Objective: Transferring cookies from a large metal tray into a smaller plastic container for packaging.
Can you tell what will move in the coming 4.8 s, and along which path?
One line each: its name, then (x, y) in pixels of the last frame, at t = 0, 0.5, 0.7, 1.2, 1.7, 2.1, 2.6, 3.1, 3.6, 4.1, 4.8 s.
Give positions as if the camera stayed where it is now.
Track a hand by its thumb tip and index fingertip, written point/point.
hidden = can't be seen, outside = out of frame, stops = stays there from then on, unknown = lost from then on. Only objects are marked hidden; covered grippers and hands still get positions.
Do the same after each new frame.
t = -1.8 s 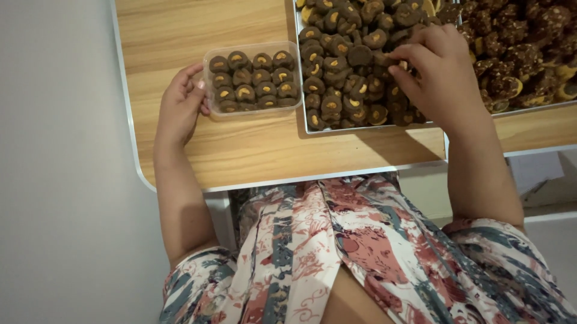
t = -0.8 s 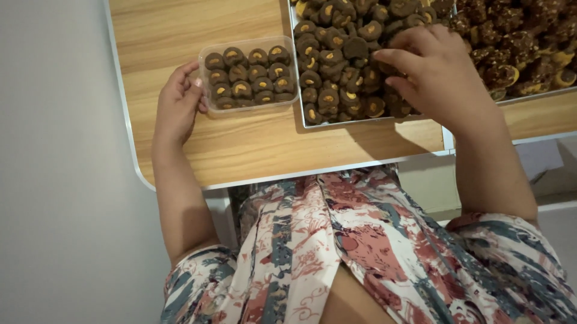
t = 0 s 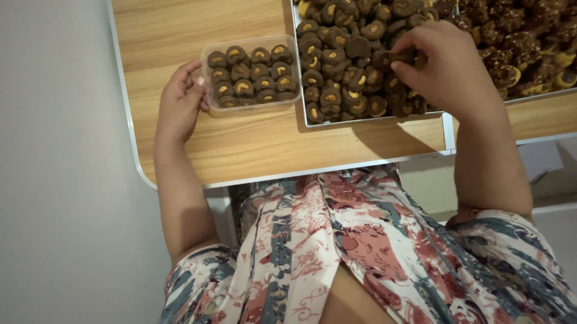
round chocolate cookie with cashew: (402, 58) (369, 35) (358, 47) (359, 57) (364, 61) (334, 55) (264, 54) (269, 52) (266, 55) stops
left hand: (201, 81)/(203, 62) (203, 85)/(207, 64) (206, 85)/(210, 65) (207, 83)/(211, 66) (203, 85)/(207, 64) (206, 85)/(209, 66) (211, 84)/(213, 70) (212, 86)/(214, 69) (212, 86)/(214, 70) (206, 89)/(206, 90) (205, 82)/(204, 85)
right hand: (396, 63)/(397, 51) (373, 43)/(367, 31) (361, 47)/(358, 38) (358, 62)/(353, 44) (365, 66)/(359, 49) (339, 55)/(339, 52) (272, 52)/(273, 45) (273, 51)/(276, 45) (270, 53)/(270, 46) (356, 24)/(364, 17) (431, 87)/(436, 77)

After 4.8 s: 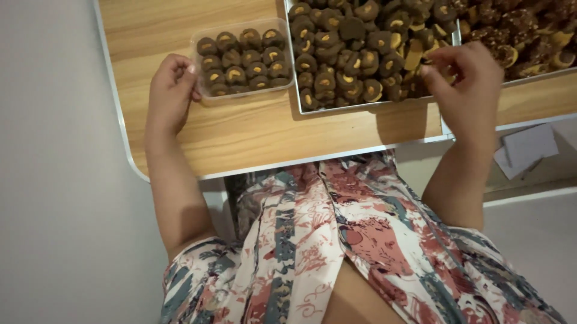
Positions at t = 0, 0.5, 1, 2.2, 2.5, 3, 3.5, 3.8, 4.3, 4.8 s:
round chocolate cookie with cashew: (390, 64) (390, 64) (399, 71) (341, 22) (304, 20) (281, 38) stops
left hand: (193, 69)/(192, 73) (193, 70)/(193, 71) (195, 68)/(195, 70) (196, 71)/(197, 71) (197, 71)/(199, 73) (203, 72)/(204, 75) stops
right hand: (426, 68)/(431, 57) (400, 69)/(405, 53) (405, 74)/(408, 56) (350, 24)/(356, 17) (314, 19)/(317, 11) (285, 37)/(287, 27) (283, 41)/(285, 30) (283, 39)/(283, 32) (283, 47)/(282, 29) (262, 52)/(268, 39)

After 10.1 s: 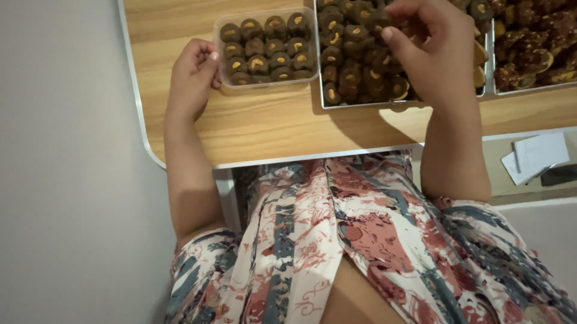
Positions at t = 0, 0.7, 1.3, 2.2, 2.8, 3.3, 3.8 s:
round chocolate cookie with cashew: (379, 22) (252, 39) (240, 43) (234, 44) stops
right hand: (388, 27)/(391, 16) (260, 38)/(256, 29) (243, 41)/(243, 34) (257, 35)/(256, 23) (242, 53)/(242, 35) (276, 60)/(276, 43) (440, 88)/(453, 76)

